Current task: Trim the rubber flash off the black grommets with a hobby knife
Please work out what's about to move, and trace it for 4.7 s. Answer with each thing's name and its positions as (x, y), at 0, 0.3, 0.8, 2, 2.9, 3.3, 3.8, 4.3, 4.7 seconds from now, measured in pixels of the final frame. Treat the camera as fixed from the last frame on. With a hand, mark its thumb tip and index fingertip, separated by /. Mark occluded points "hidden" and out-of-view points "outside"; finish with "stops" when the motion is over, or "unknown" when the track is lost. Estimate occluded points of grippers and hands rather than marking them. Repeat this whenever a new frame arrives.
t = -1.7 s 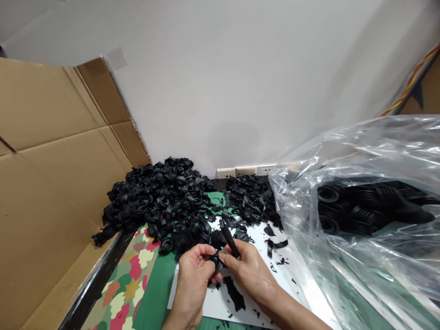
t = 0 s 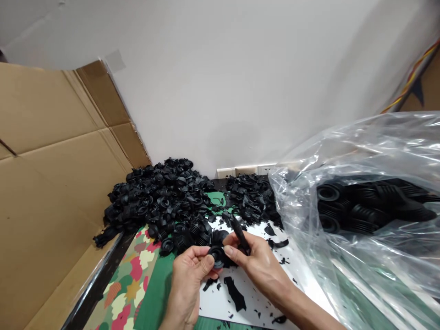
black-handled hobby knife: (241, 237) (231, 250) (229, 252) (245, 230) (245, 234) (237, 243) (232, 249) (230, 250) (229, 255)
left hand: (217, 253)/(211, 252) (218, 251)/(212, 248) (219, 252)/(211, 246) (214, 248)/(206, 247) (212, 248)/(208, 248) (211, 248)/(208, 249) (210, 247)/(210, 249) (209, 248)/(208, 249) (215, 254)/(212, 248)
right hand: (224, 249)/(227, 254) (223, 253)/(228, 267) (223, 254)/(231, 270) (233, 238)/(245, 251) (229, 241)/(227, 244) (222, 248)/(227, 260) (220, 249)/(227, 263) (218, 251)/(224, 264) (218, 257)/(222, 267)

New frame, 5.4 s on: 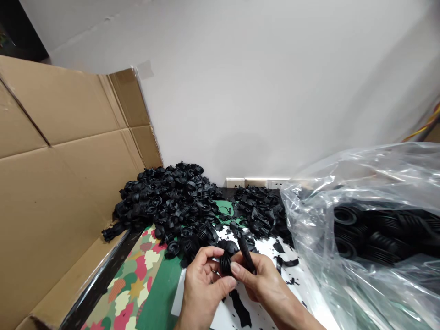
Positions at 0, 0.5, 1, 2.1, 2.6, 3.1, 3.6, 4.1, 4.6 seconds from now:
black-handled hobby knife: (246, 253) (246, 253) (247, 254) (281, 267) (273, 268) (295, 257) (278, 260) (269, 274) (273, 267)
black ribbed rubber grommet: (226, 264) (220, 262) (222, 265) (230, 281) (231, 284) (236, 294) (231, 278) (237, 272) (237, 275)
left hand: (232, 280)/(224, 254) (224, 268)/(215, 252) (225, 268)/(219, 252) (234, 286)/(233, 276) (237, 287)/(238, 279) (238, 294)/(240, 290) (238, 286)/(231, 271) (230, 250)/(237, 274) (246, 287)/(238, 263)
right hand: (226, 260)/(233, 273) (225, 258)/(234, 275) (226, 258)/(234, 274) (245, 265)/(255, 271) (246, 270)/(243, 267) (262, 249)/(260, 253) (253, 264)/(254, 274) (244, 278)/(243, 283) (246, 275)/(245, 283)

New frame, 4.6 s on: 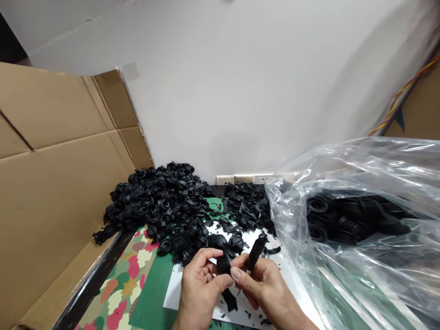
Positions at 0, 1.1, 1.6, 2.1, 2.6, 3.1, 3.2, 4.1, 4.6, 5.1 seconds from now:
black-handled hobby knife: (254, 256) (270, 255) (267, 262) (268, 301) (285, 245) (271, 264) (271, 266) (283, 247) (270, 263) (262, 318)
black ribbed rubber grommet: (223, 266) (220, 272) (221, 276) (223, 278) (223, 275) (225, 278) (225, 278) (229, 280) (230, 282) (226, 284)
left hand: (231, 277)/(224, 255) (224, 278)/(221, 266) (224, 280)/(223, 273) (227, 279)/(227, 280) (225, 279)/(223, 273) (229, 281)/(227, 273) (229, 282)/(227, 274) (232, 286)/(230, 276) (234, 288)/(234, 281) (238, 292)/(235, 294)
right hand: (230, 265)/(231, 273) (249, 258)/(240, 251) (240, 266)/(238, 264) (236, 278)/(229, 281) (254, 247)/(252, 247) (242, 269)/(239, 268) (241, 270)/(239, 269) (252, 248)/(250, 249) (243, 271)/(240, 269) (241, 284)/(231, 288)

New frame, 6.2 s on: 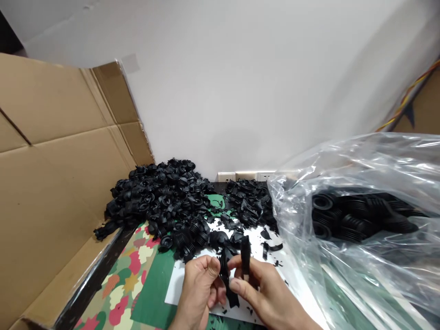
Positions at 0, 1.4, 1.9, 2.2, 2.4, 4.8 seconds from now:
black-handled hobby knife: (245, 258) (258, 231) hidden hidden hidden hidden
black ribbed rubber grommet: (224, 270) (242, 226) hidden hidden hidden hidden
clear plastic bag of grommets: (362, 225) (362, 225) (362, 225) (393, 228) (401, 227) (376, 236)
left hand: (219, 252)/(222, 275) (254, 236)/(239, 217) (322, 185)/(333, 166) (305, 199)/(275, 185) (289, 197)/(276, 191) (230, 232)/(238, 229)
right hand: (231, 274)/(228, 273) (243, 224)/(231, 243) unknown

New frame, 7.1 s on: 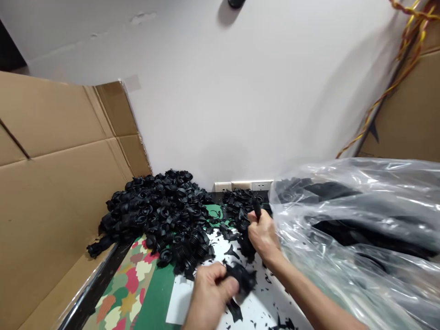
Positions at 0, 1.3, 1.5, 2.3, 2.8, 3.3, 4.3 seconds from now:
black-handled hobby knife: (258, 211) (250, 222) (245, 238) (249, 242) (256, 240) (244, 259) (230, 294)
black ribbed rubber grommet: (239, 278) (234, 280) (220, 263) (231, 252) (225, 255) (230, 264) (214, 269)
torn sheet of black rubber flash: (247, 243) (240, 245) (244, 270) (250, 277) (250, 277) hidden hidden
left hand: (236, 264)/(224, 277) (241, 278)/(233, 272) (223, 259)/(215, 254) (218, 242)/(212, 235) (226, 240)/(225, 248) (233, 250)/(226, 261) (213, 256)/(213, 260)
right hand: (242, 221)/(240, 225) (244, 230)/(246, 235) (238, 239)/(243, 248) (237, 249)/(243, 259) (237, 241)/(233, 241) (237, 248)/(237, 258) (229, 265)/(221, 274)

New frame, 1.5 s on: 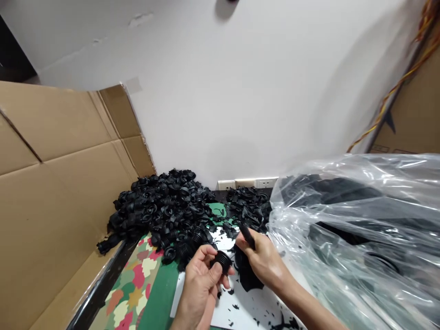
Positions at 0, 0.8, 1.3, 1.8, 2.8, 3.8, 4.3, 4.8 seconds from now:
black-handled hobby knife: (247, 237) (252, 241) (258, 239) (246, 258) (233, 293) (246, 256) (247, 258) (245, 262)
black ribbed rubber grommet: (222, 262) (233, 251) (227, 254) (232, 263) (216, 268) (209, 263) stops
left hand: (224, 259)/(217, 254) (219, 242)/(215, 234) (228, 240)/(227, 247) (234, 250)/(229, 260) (214, 255)/(215, 259) (205, 252)/(212, 249) (195, 254)/(216, 248) (193, 251)/(213, 262)
right hand: (241, 238)/(245, 247) (239, 248)/(245, 258) (238, 240)/(235, 240) (240, 247)/(240, 257) (231, 264)/(224, 273) (232, 252)/(231, 263) (230, 253)/(231, 267) (228, 255)/(230, 271)

